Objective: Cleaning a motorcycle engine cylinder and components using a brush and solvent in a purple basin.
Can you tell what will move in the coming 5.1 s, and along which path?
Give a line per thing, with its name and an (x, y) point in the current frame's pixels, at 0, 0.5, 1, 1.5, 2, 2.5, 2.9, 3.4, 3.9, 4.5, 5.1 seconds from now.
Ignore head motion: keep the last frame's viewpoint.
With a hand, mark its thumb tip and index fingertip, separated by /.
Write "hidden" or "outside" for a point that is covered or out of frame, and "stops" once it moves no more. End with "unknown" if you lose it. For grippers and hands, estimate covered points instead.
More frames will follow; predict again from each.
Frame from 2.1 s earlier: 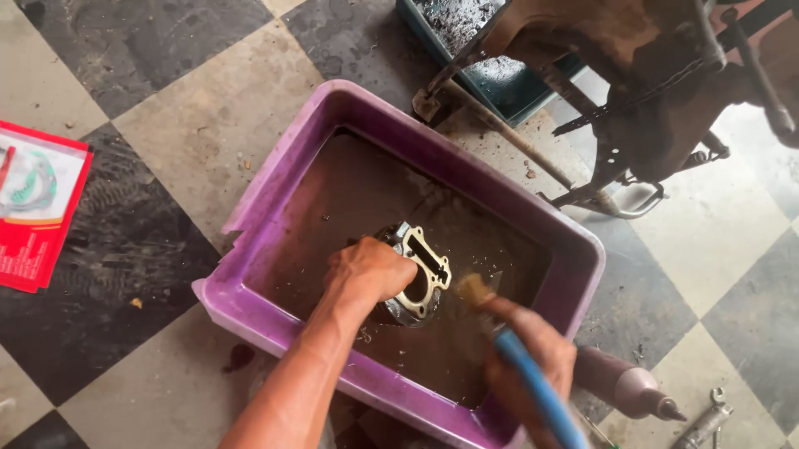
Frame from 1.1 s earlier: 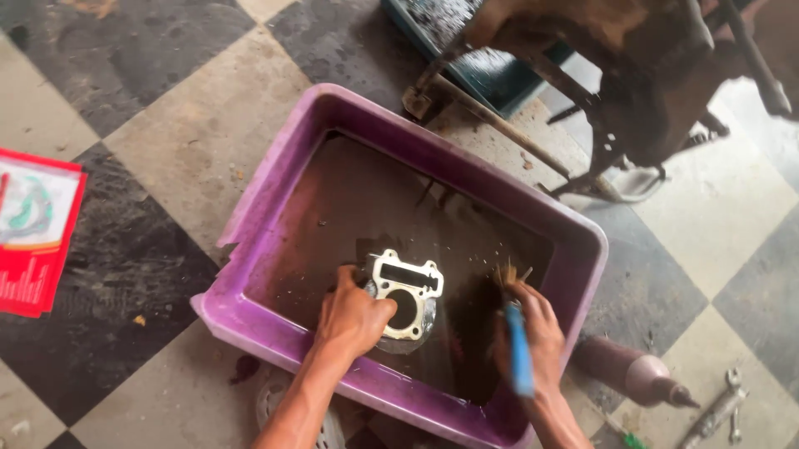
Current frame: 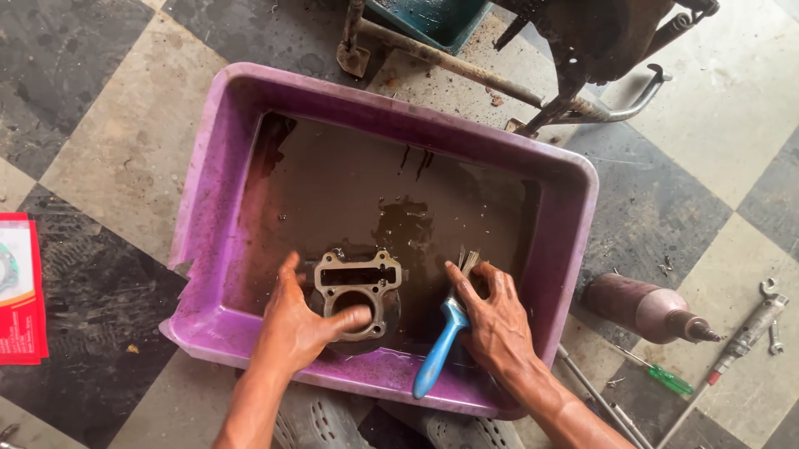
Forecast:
blue-handled paintbrush: (447, 324) (531, 277) (452, 312) (477, 289) (507, 277) (470, 305) (386, 348) (401, 365) (396, 388) (501, 291) (526, 317)
left hand: (363, 308)/(293, 259) (398, 368)/(360, 237) (392, 339)/(374, 225) (402, 347)/(373, 228) (362, 366)/(287, 234) (364, 343)/(250, 246) (351, 313)/(242, 253) (355, 340)/(304, 236) (347, 309)/(318, 240) (365, 360)/(293, 236) (382, 364)/(277, 241)
right hand: (468, 327)/(453, 263) (449, 270)/(456, 250) (421, 299)/(419, 276) (428, 274)/(426, 250) (499, 265)/(512, 226) (417, 283)/(411, 241) (336, 326)/(321, 303) (365, 346)/(343, 321) (376, 371)/(359, 354) (488, 281)/(491, 265) (489, 314)/(484, 276)

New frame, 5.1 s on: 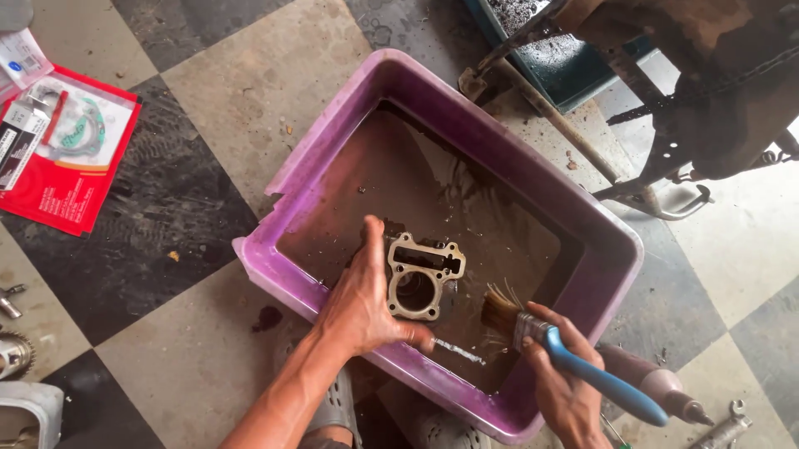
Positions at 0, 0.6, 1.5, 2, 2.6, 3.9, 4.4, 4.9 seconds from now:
metal engine cylinder block: (421, 277) (429, 273) (450, 270) (447, 256) (459, 250) (459, 265) (462, 264) (462, 277)
blue-handled paintbrush: (564, 354) (452, 352) (590, 285) (535, 320) (525, 299) (538, 262) (554, 256) (559, 272)
left hand: (423, 357)/(376, 213) (410, 292)/(376, 227) (470, 317)/(401, 220) (428, 299)/(449, 206) (445, 280)/(474, 209) (435, 290)/(479, 215) (436, 290)/(476, 217) (423, 298)/(472, 231)
right hand: (530, 343)/(532, 308) (416, 317)/(420, 295) (558, 266)/(565, 229) (507, 305)/(513, 282) (506, 279)/(504, 257) (519, 262)/(517, 234) (520, 258)/(529, 233) (529, 269)/(530, 250)

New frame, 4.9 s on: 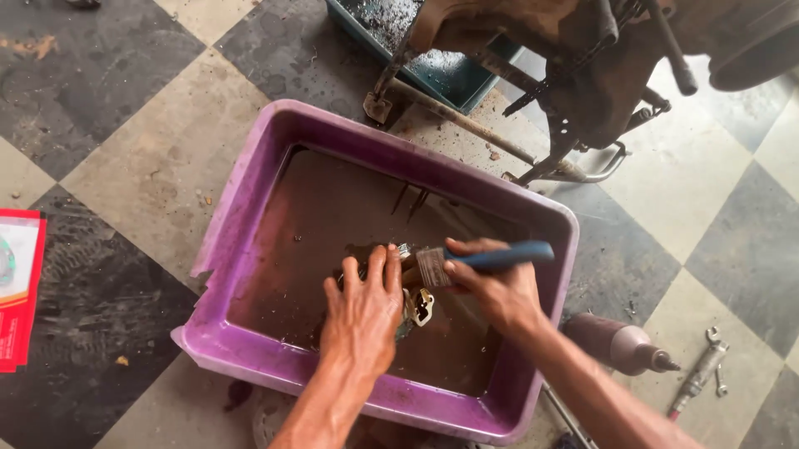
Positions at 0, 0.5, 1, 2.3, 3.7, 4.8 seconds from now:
metal engine cylinder block: (392, 293) (396, 293) (398, 285) (397, 296) (340, 281) (362, 294)
blue-handled paintbrush: (474, 261) (481, 277) (468, 321) (519, 283) (494, 279) (452, 321)
left hand: (364, 324)/(388, 248) (384, 345)/(395, 248) (386, 323)/(407, 240) (393, 334)/(377, 254) (294, 304)/(301, 301) (386, 319)/(382, 225)
right hand: (446, 267)/(446, 249) (458, 277)/(457, 260) (456, 338)/(443, 316) (503, 280)/(507, 264) (500, 264)/(499, 234) (424, 308)/(420, 283)

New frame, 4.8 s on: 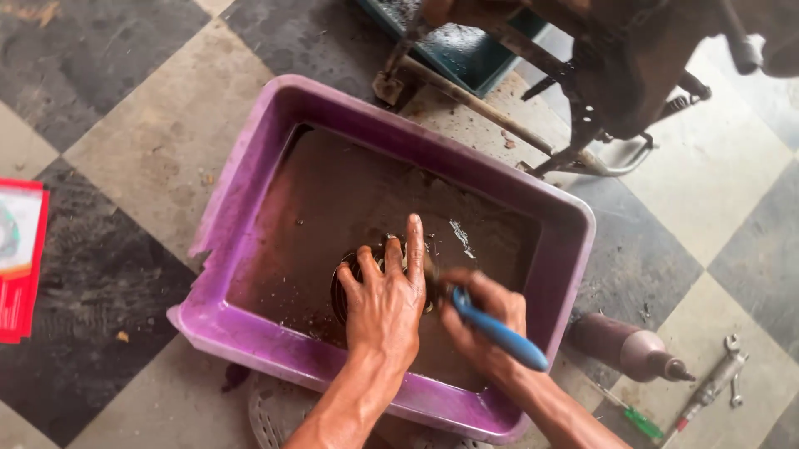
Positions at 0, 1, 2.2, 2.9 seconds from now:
metal engine cylinder block: (385, 282) (403, 276) (404, 285) (422, 281)
blue-handled paintbrush: (477, 318) (479, 283) (484, 242) (526, 292)
left hand: (407, 308)/(412, 212) (401, 304)/(424, 216) (407, 297)/(427, 222) (427, 325)/(395, 231)
right hand: (448, 302)/(447, 276) (456, 289)/(450, 269) (457, 244)/(454, 231) (515, 286)/(517, 253)

